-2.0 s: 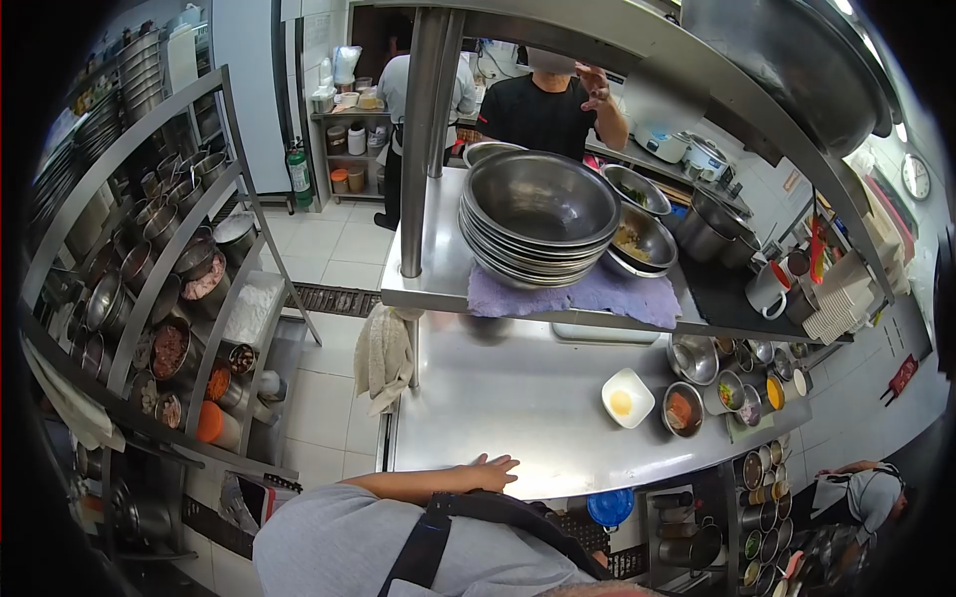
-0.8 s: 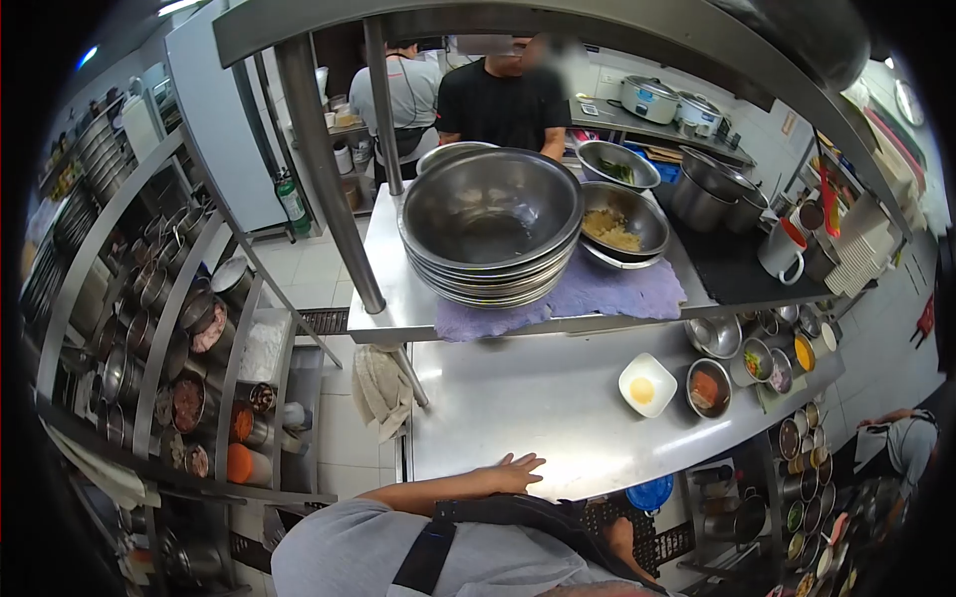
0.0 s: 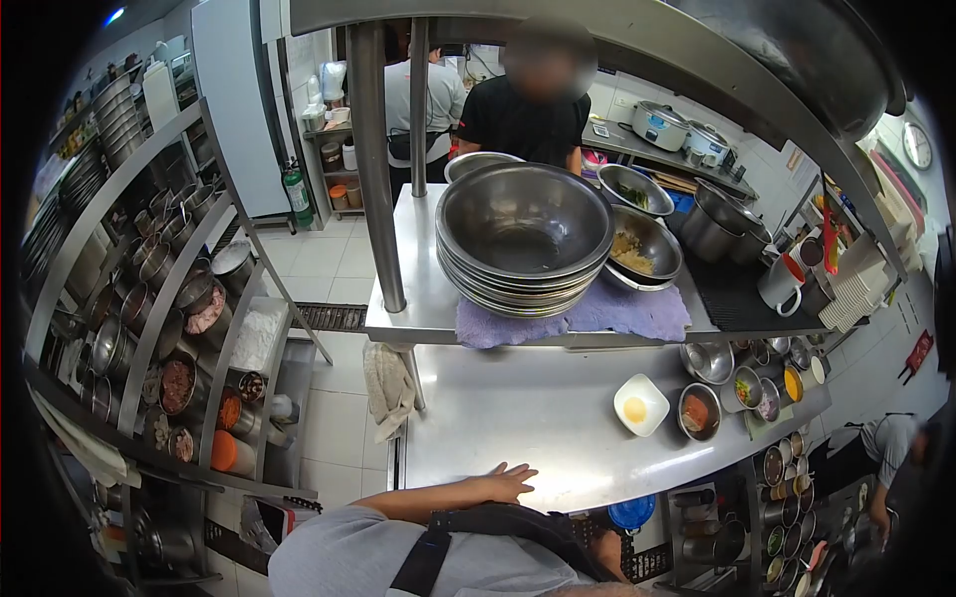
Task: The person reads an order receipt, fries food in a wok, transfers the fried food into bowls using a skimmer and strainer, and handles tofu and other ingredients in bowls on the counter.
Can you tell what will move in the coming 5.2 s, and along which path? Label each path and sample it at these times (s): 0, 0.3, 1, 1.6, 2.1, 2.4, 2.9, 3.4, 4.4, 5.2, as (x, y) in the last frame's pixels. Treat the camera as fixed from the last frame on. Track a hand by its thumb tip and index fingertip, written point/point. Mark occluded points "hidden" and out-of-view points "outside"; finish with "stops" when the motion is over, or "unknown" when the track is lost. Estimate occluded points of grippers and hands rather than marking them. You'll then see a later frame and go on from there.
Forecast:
right hand: (593, 531)/(596, 532) (594, 533)/(596, 532) (594, 536)/(596, 536) (594, 533)/(596, 537) (598, 536)/(602, 538) (596, 539)/(596, 539) (586, 596)/(586, 593) (583, 596)/(582, 595) (598, 570)/(602, 572) (597, 573)/(596, 570)

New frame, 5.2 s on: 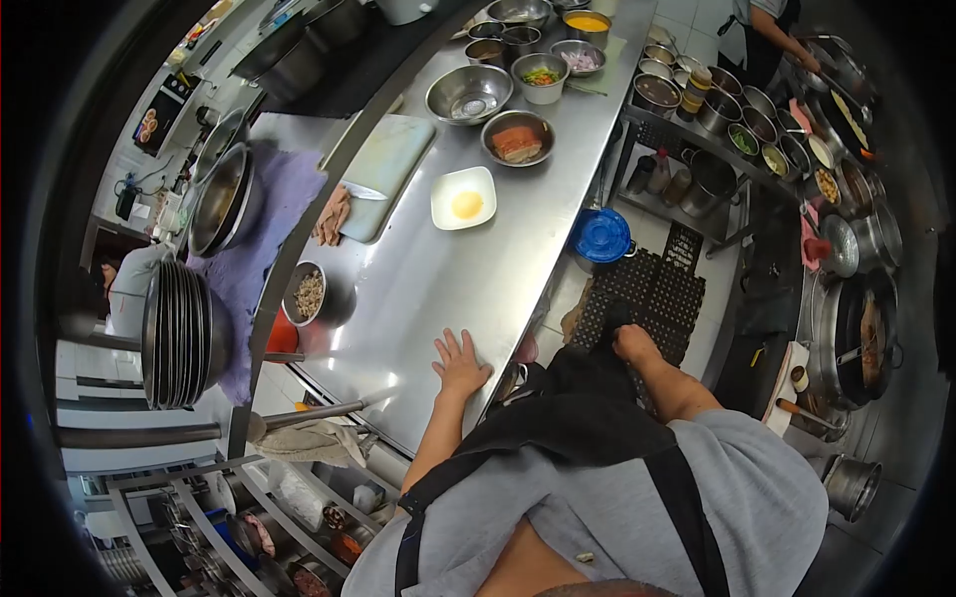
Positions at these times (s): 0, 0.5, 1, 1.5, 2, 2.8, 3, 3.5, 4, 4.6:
wire mesh strainer: (868, 344) (868, 344) (868, 344) (868, 344) (874, 347) (878, 334) (875, 332) (885, 381) (875, 374) (880, 370)
left hand: (489, 366)/(463, 330) (581, 304)/(569, 274) (612, 268)/(617, 261) (638, 222)/(632, 223) (676, 217)/(676, 221) (728, 243)/(722, 243) (737, 244)/(728, 239) (693, 221)/(685, 218) (691, 230)/(689, 227) (714, 229)/(711, 228)
right hand: (619, 339)/(616, 335) (693, 329)/(691, 328) (753, 346)/(749, 347) (817, 337)/(812, 343) (855, 365)/(861, 365) (854, 365)/(859, 363) (850, 362)/(856, 360) (865, 372)/(867, 379) (860, 353)/(858, 360) (862, 359)/(862, 359)

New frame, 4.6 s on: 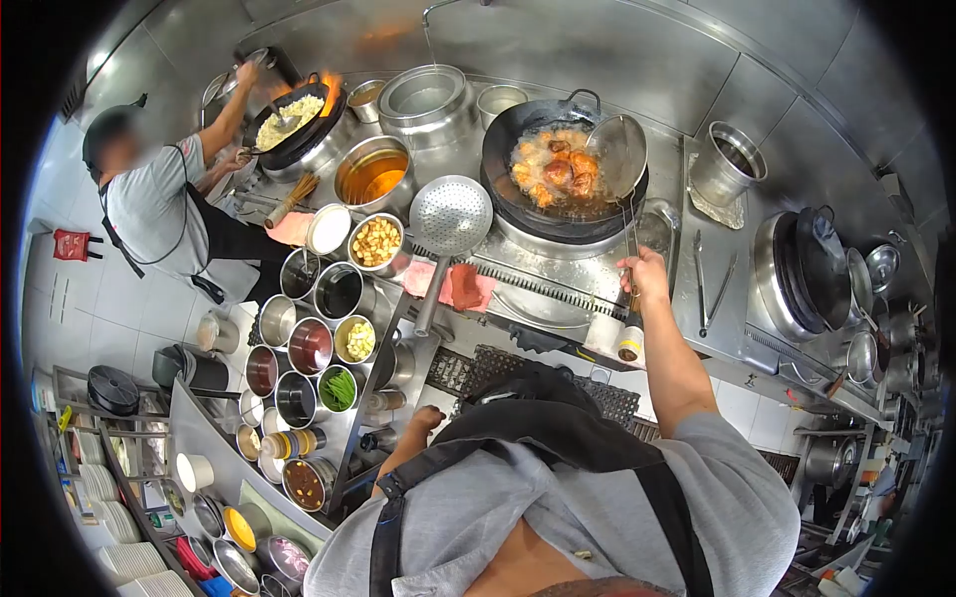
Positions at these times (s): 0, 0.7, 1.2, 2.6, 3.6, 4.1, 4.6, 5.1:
wire mesh strainer: (620, 167) (592, 139) (589, 162) (587, 136) (597, 154) (641, 153) (601, 151) (600, 157)
right hand: (629, 257)/(626, 250) (617, 262)/(622, 242) (614, 283)/(620, 262) (614, 243)/(617, 225) (631, 283)/(637, 264) (648, 255)/(654, 238) (632, 263)/(632, 241) (614, 260)/(611, 254)

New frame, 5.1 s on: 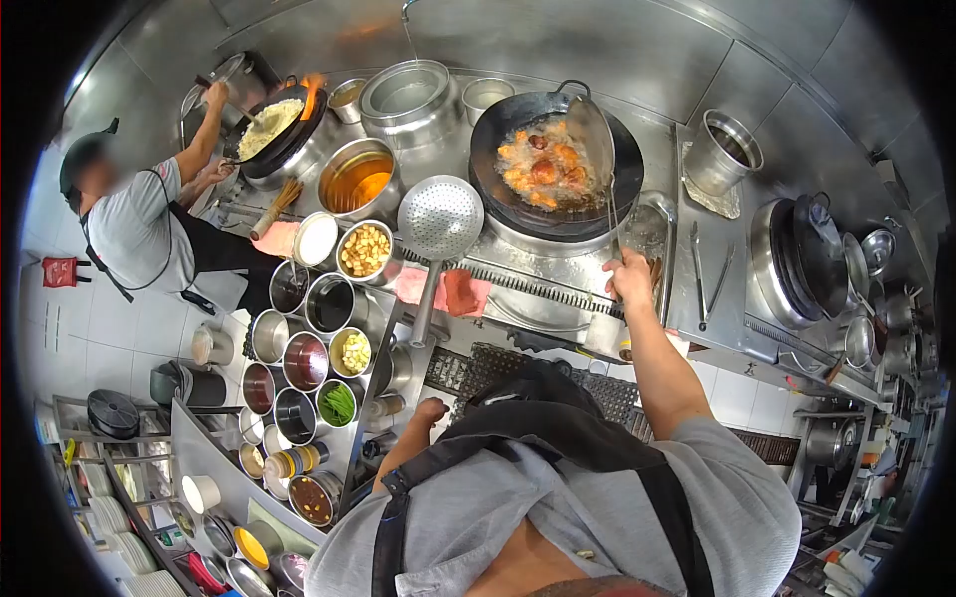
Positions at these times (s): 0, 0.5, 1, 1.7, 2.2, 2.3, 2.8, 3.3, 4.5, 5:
wire mesh strainer: (595, 152) (575, 141) (583, 142) (607, 160) (617, 135) (622, 140) (723, 128) (742, 135) stops
long metal ladle with wooden grip: hidden hidden hidden hidden hidden hidden (670, 259) (670, 259) (625, 178) (604, 172)
left hand: (445, 408)/(441, 407) (438, 414)/(436, 413) (441, 416)/(441, 415) (449, 413)/(442, 411) (451, 410)/(453, 409) (466, 394)/(466, 399) (492, 362)/(485, 368) (451, 424)/(450, 427) (442, 313)/(442, 307) (442, 314)/(442, 307)
right hand: (613, 261)/(610, 255) (624, 256)/(622, 236) (624, 276)/(627, 254) (639, 285)/(640, 263) (640, 265)/(648, 248) (641, 265)/(647, 246) (708, 228)/(706, 222) (756, 181)/(749, 185) (674, 273)/(677, 241) (658, 244)/(654, 218)

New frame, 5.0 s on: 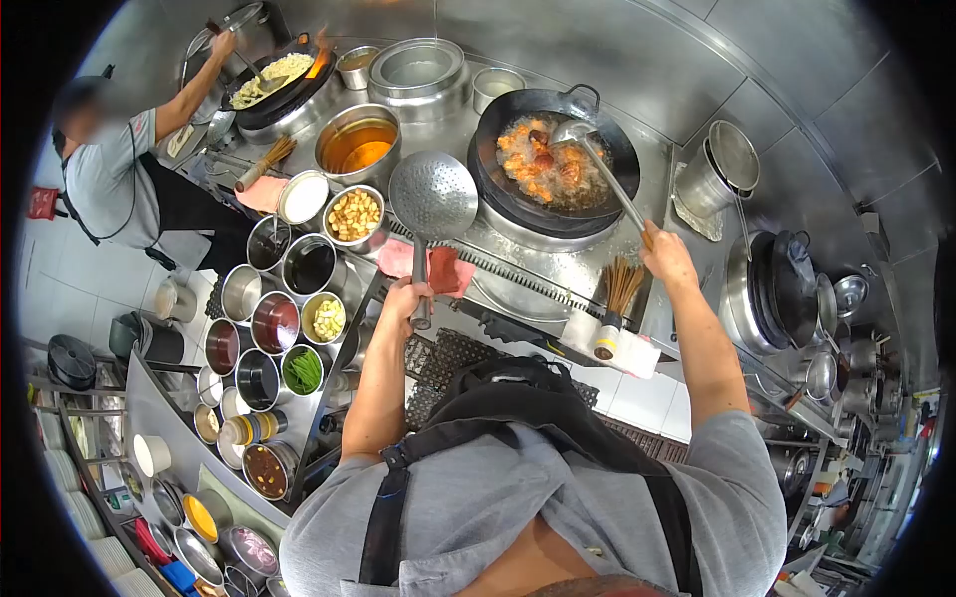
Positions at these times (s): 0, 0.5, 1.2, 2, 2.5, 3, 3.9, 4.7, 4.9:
perforated metal skimmer: (432, 200) (431, 180) (434, 180) (424, 146) (501, 110) (550, 124) (561, 136) (554, 134) (544, 133)
long metal ladle with wooden grip: (606, 175) (605, 165) (588, 155) (608, 178) (629, 180) (637, 192) (652, 207) (683, 246) (668, 238)
browned fried chicken: (547, 161) (546, 161) (546, 162) (567, 179) (582, 184) (587, 185) (596, 188) (595, 181) (591, 178)
left hand: (429, 288)/(429, 281) (429, 280)/(428, 271) (437, 282)/(435, 274) (437, 257)/(432, 242) (478, 214)/(478, 206) (527, 173)/(517, 175) (523, 172)/(520, 173) (507, 183)/(505, 181) (500, 183)/(500, 179)
right hand: (650, 249)/(650, 225) (648, 245)/(650, 215) (629, 220)/(629, 201) (671, 233)/(663, 214) (693, 242)/(682, 212) (695, 259)/(688, 230) (703, 283)/(700, 248) (745, 332)/(741, 296) (725, 322)/(722, 288)

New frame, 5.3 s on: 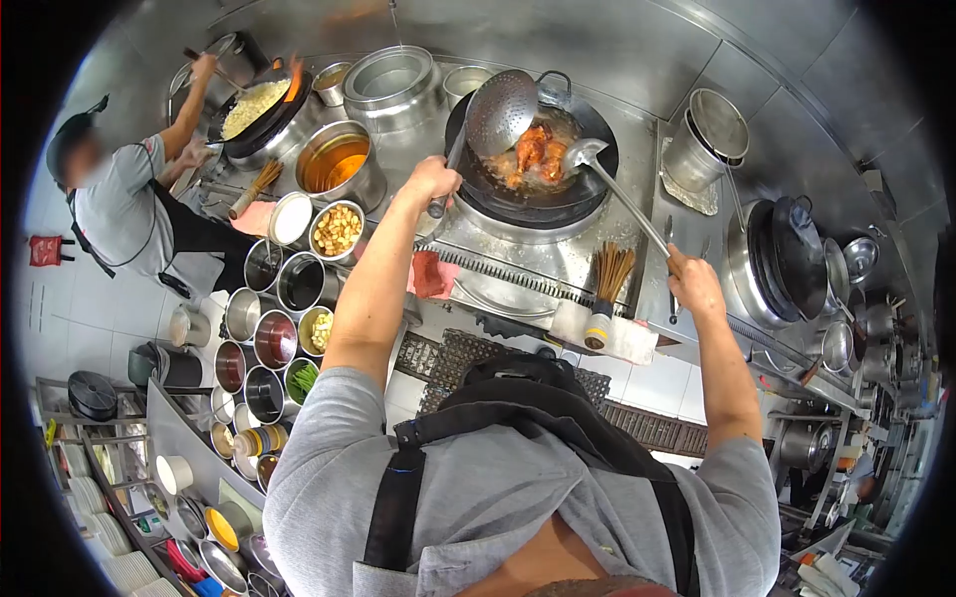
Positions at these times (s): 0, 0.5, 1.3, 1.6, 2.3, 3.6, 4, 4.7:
perforated metal skimmer: (499, 115) (501, 123) (499, 112) (529, 105) (524, 116) (585, 143) stops
long metal ladle with wooden grip: (623, 200) (626, 198) (632, 201) (633, 196) (606, 170) (663, 222) (665, 211) (641, 245)
browned fried chicken: (538, 154) (533, 151) (530, 159) (532, 164) (546, 169) (590, 189) (592, 181) (591, 176)
left hand: (455, 178)/(452, 177) (461, 183)/(458, 183) (467, 181)/(458, 176) (493, 176)/(486, 173) (496, 185)/(485, 179) (518, 168)/(512, 163) (517, 191)/(511, 183) (510, 179)/(508, 178)
right hand: (677, 275)/(672, 244) (691, 279)/(684, 243) (698, 283)/(690, 246) (696, 277)/(689, 241) (670, 227)/(659, 198) (725, 311)/(720, 273) (698, 318)/(702, 286) (654, 359)/(664, 327)

